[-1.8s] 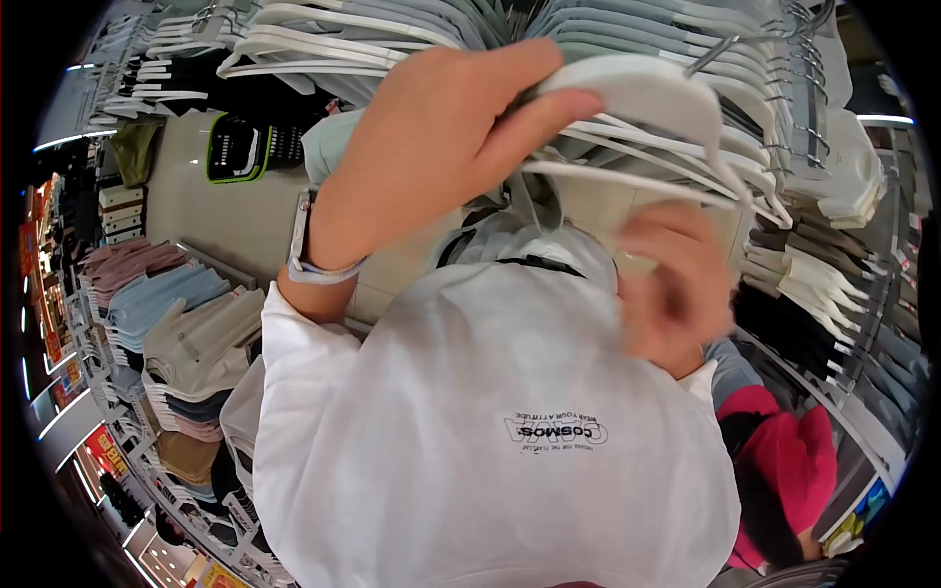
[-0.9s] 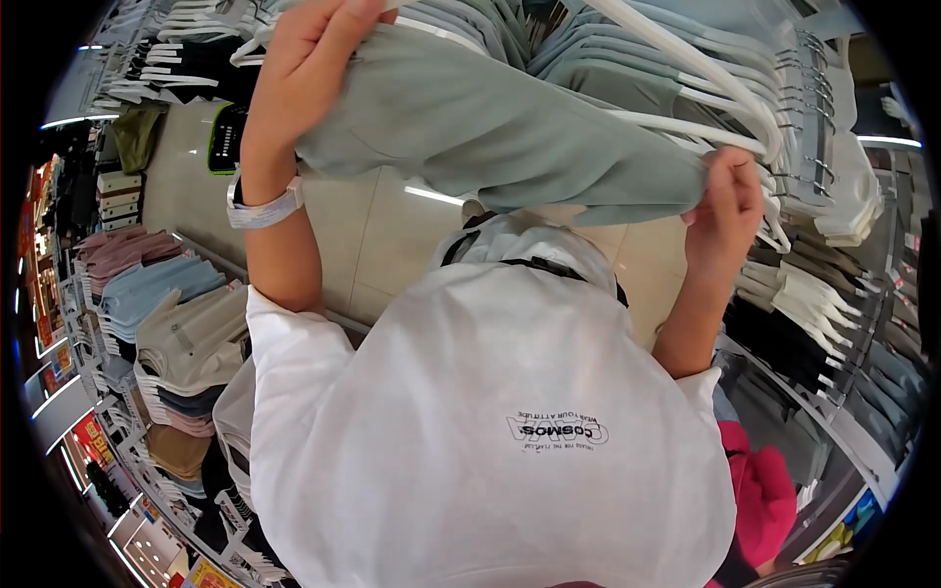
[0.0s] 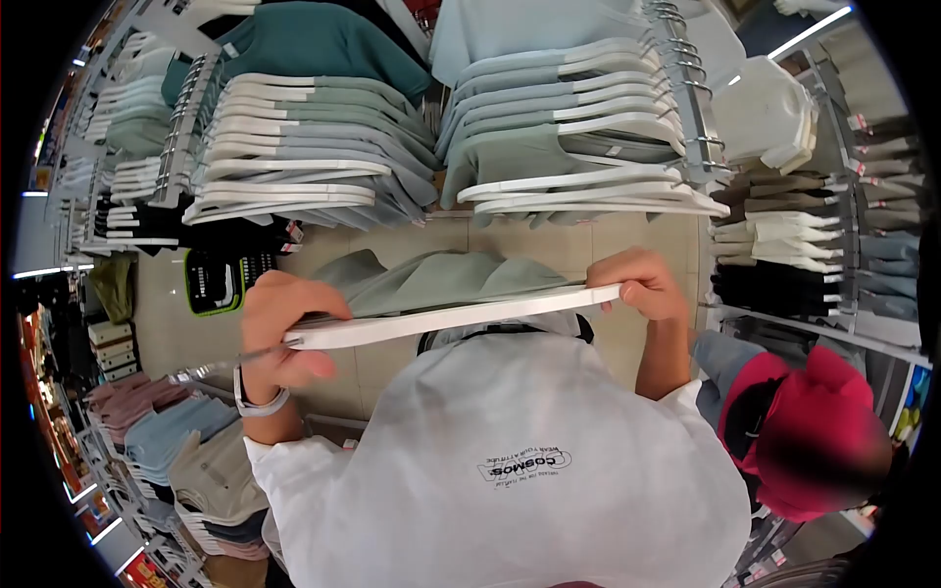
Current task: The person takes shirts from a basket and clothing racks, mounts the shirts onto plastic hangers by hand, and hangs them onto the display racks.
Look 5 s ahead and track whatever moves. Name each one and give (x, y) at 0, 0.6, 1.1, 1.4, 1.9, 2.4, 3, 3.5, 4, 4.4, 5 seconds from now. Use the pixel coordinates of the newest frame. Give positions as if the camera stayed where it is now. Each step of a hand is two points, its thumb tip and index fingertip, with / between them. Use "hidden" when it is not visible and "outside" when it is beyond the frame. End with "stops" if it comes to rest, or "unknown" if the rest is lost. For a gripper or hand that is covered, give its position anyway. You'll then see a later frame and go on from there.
sage green shirt: (448, 279) (455, 318) (496, 272) (456, 279) (566, 267) (520, 275) (490, 272) (510, 274) (542, 272) (609, 272) (682, 291)
white plastic hanger: (426, 319) (459, 292) (507, 315) (582, 302) (594, 310) (589, 267) (603, 244) (628, 241) (669, 252) (709, 290) (745, 247)
bunch of empty white hangers: (603, 191) (603, 191) (603, 191) (603, 191) (603, 191) (603, 191) (603, 191) (603, 191) (603, 191) (619, 185) (556, 196)
left hand: (340, 373)/(343, 309) (273, 285)/(286, 278) (476, 347)/(453, 310) (570, 337)/(549, 310) (522, 305)/(562, 285) (450, 270)/(449, 251) (414, 251)/(420, 260) (461, 283)/(445, 271) (487, 255)/(480, 261) (564, 189)/(565, 160) (483, 187)/(473, 184)
right hand: (629, 294)/(593, 290) (668, 301)/(657, 290) (578, 303)/(572, 258) (599, 296)/(596, 279) (639, 297)/(648, 280) (652, 279)/(665, 265) (664, 269)/(678, 259) (674, 265)/(687, 257) (700, 281)/(715, 279) (738, 308)/(752, 300) (775, 292)/(783, 293)

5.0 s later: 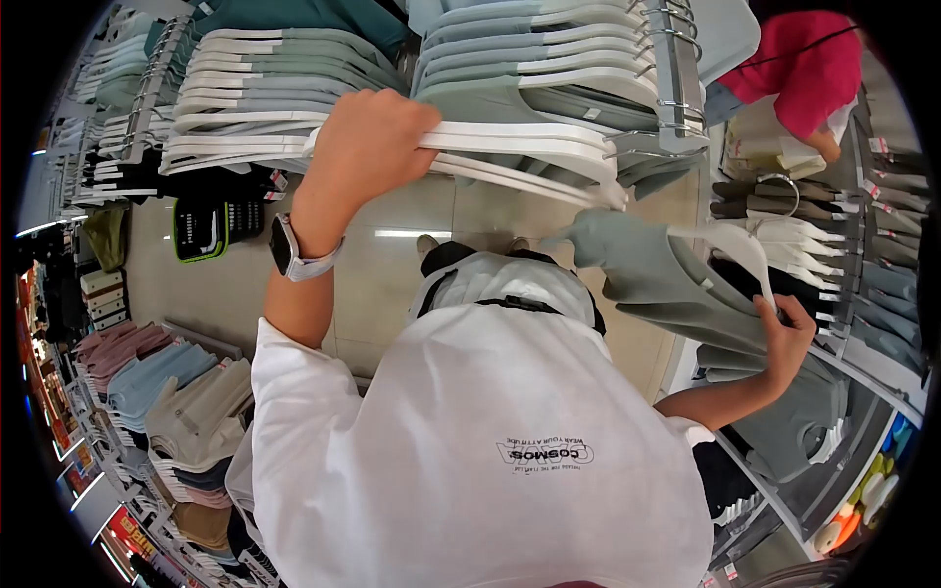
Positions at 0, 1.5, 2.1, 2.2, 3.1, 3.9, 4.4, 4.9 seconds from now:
sage green shirt: (654, 279) (500, 130) (517, 135) (517, 130) (470, 127) hidden hidden hidden
white plastic hanger: (732, 243) (619, 111) (617, 122) (617, 121) (601, 110) hidden hidden hidden
bunch of empty white hangers: (507, 154) (591, 173) (573, 159) (573, 159) (573, 159) (573, 159) hidden hidden
left hand: (420, 140)/(408, 136) (522, 190)/(501, 179) (509, 142)/(511, 133) (506, 138)/(512, 123) (401, 179)/(401, 174) (220, 308)/(237, 324) (158, 282)/(174, 298) (140, 249)/(151, 261)
right hand: (762, 300)/(771, 303) (660, 153)/(666, 144) (698, 169)/(687, 160) (698, 175)/(689, 165) (555, 268)/(553, 264) (229, 351)/(228, 349) (157, 310)/(162, 310) (134, 275)/(138, 276)

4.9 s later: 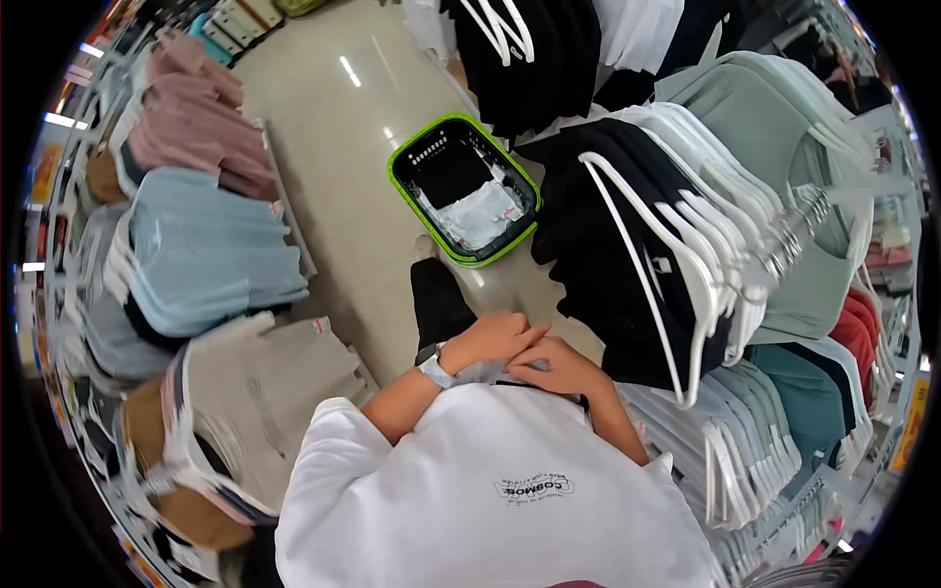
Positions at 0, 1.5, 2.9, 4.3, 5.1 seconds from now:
white shirt: (478, 215) (478, 208) (404, 143) (389, 85) (332, 125)
left hand: (544, 328)/(520, 339) (459, 219)/(454, 218) (373, 130)/(392, 112) (345, 49)/(353, 55) (252, 80)/(260, 71)
right hand: (518, 373)/(512, 371) (478, 219)/(487, 223) (361, 177)/(380, 164) outside (366, 129)/(373, 134)

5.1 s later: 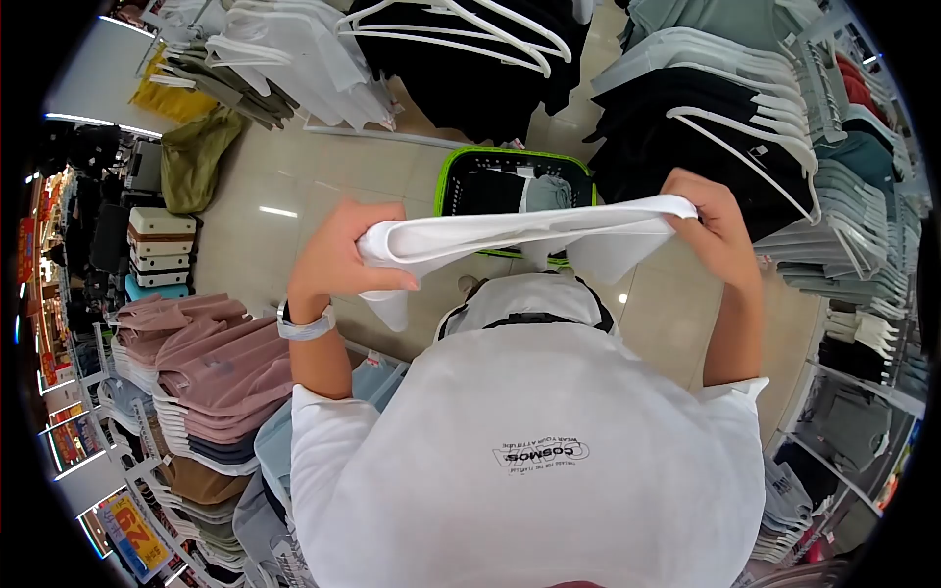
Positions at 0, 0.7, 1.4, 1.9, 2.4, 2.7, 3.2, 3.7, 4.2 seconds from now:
white shirt: (529, 235) (539, 231) (581, 193) (565, 205) (555, 198) stops
black shirt: (493, 193) (493, 193) (493, 193) (493, 193) (493, 193) (486, 205) (504, 203) (521, 228) (575, 226)
left hand: (416, 260)/(397, 244) (418, 211)/(424, 221) (603, 182)/(595, 168) (521, 246)/(523, 246) (486, 222)/(479, 228) (487, 217)/(480, 230) (489, 209)/(503, 210) (523, 214)/(526, 203) (596, 250)/(596, 217)
right hand: (667, 212)/(670, 212) (636, 160)/(618, 167) (608, 150)/(605, 148) (580, 210)/(583, 204) (490, 233)/(491, 220) (493, 220)/(497, 217) (518, 191)/(524, 185) (548, 280)/(537, 240) (631, 251)/(593, 239)

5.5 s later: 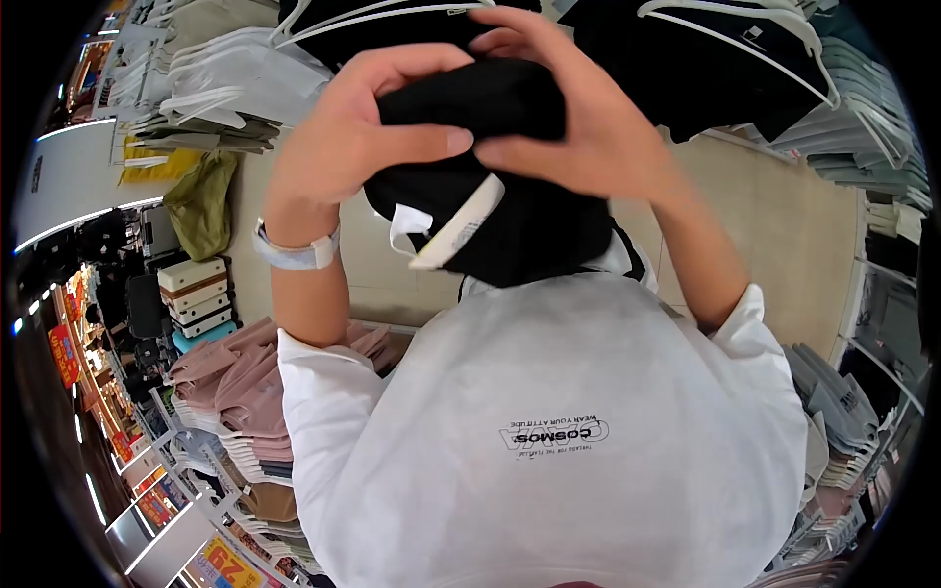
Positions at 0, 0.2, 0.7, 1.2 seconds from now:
black shirt: (493, 176) (481, 139) (518, 96) (530, 127)
left hand: (458, 151)/(477, 87) (388, 105)/(388, 48) (372, 131)/(364, 135) (356, 197)/(361, 172)
right hand: (496, 151)/(486, 17) (485, 66)/(496, 69) outside (621, 85)/(667, 99)

